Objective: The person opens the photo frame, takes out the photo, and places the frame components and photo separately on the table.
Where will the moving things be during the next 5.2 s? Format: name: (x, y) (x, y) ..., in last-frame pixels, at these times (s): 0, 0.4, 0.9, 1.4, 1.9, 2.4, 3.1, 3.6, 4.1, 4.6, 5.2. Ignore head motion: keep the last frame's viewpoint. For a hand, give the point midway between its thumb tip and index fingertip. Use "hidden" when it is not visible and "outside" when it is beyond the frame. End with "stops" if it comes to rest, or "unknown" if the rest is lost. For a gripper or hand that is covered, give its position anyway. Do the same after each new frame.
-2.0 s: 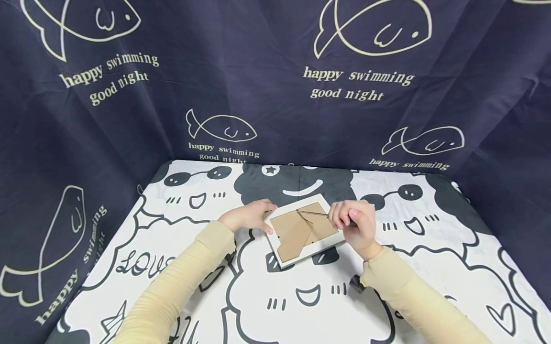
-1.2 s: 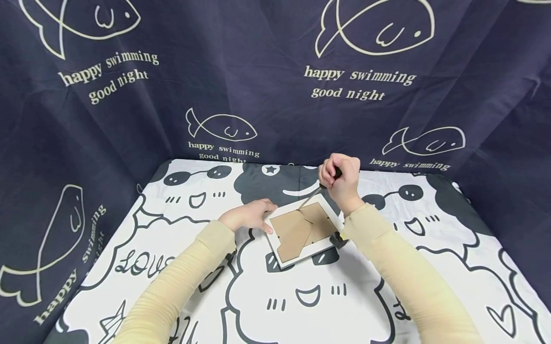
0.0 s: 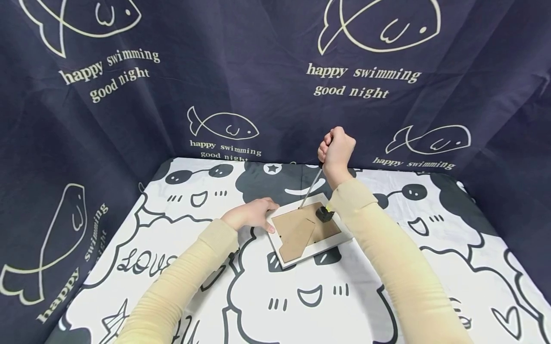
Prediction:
black and yellow screwdriver: (323, 166) (322, 165) (329, 165) (352, 165) (370, 157) (351, 165) (335, 182) (332, 187) (327, 190) (326, 191) (331, 191)
left hand: (282, 220) (282, 220) (282, 220) (283, 219) (280, 220) (273, 228) (279, 257) (282, 256) stops
right hand: (336, 137) (334, 134) (333, 145) (359, 146) (359, 158) (343, 169) (334, 186) (331, 189) (327, 193) (327, 194) (335, 196)

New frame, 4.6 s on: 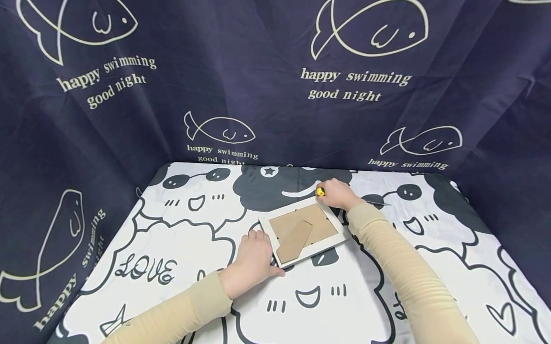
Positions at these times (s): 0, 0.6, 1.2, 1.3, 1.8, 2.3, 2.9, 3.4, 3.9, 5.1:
black and yellow screwdriver: (322, 192) (327, 192) (333, 197) (333, 198) (338, 202) (343, 204) (349, 204) (353, 207) (356, 212) (356, 224)
left hand: (278, 258) (276, 254) (275, 251) (275, 249) (274, 245) (272, 243) (272, 238) (272, 233) (271, 228) (271, 218)
right hand: (323, 195) (331, 197) (335, 202) (335, 203) (341, 207) (345, 210) (349, 213) (352, 217) (355, 223) (354, 236)

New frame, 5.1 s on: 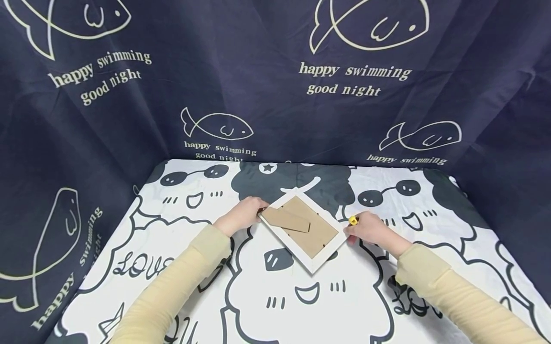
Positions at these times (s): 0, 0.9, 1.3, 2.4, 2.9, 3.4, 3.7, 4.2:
black and yellow screwdriver: (355, 221) (384, 222) (393, 208) (388, 185) (369, 196) (350, 204) (344, 207) (341, 208)
right hand: (353, 232) (365, 203) (391, 175) (424, 164) (411, 186) (388, 198) (381, 201) (377, 204)

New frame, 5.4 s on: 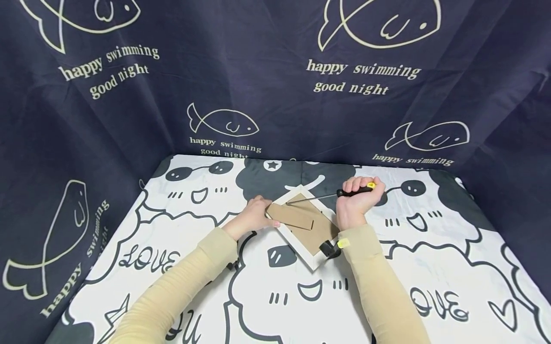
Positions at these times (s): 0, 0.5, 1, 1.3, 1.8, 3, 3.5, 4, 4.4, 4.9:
black and yellow screwdriver: (340, 193) (336, 181) (332, 178) (335, 189) (337, 201) (316, 177) (301, 174) (292, 177) stops
right hand: (376, 182) (367, 163) (362, 159) (367, 174) (370, 193) (335, 156) (320, 136) (305, 124) (303, 122) (310, 127)

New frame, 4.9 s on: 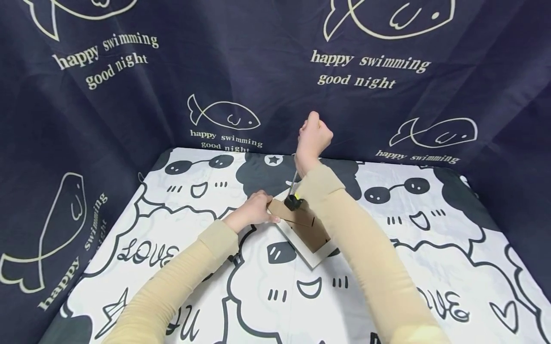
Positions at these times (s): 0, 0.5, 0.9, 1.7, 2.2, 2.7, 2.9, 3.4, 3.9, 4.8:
black and yellow screwdriver: (295, 175) (321, 181) (345, 213) (387, 219) (379, 218) (369, 217) (366, 217) (363, 220) (363, 220) (364, 224)
right hand: (313, 121) (345, 164) (373, 212) (381, 217) (372, 220) (365, 222) (363, 223) (359, 228) (357, 229) (358, 235)

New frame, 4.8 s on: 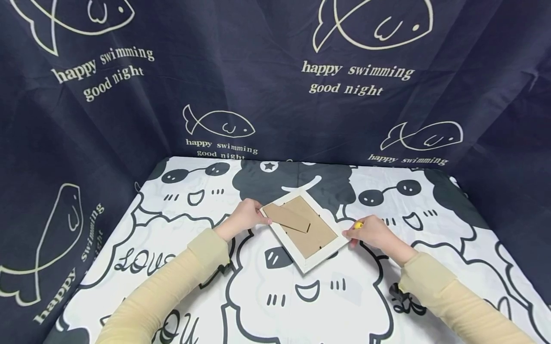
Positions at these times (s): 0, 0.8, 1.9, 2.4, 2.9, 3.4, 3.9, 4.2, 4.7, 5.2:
black and yellow screwdriver: (358, 226) (354, 232) (347, 236) (345, 236) (344, 237) (349, 224) (344, 197) (339, 186) (331, 179) (327, 180)
left hand: (271, 215) (273, 206) (277, 200) (279, 198) (279, 197) (275, 200) (278, 225) (275, 237) (276, 258) (285, 261)
right hand: (353, 237) (348, 246) (343, 250) (340, 252) (340, 252) (345, 238) (340, 209) (335, 195) (329, 187) (324, 189)

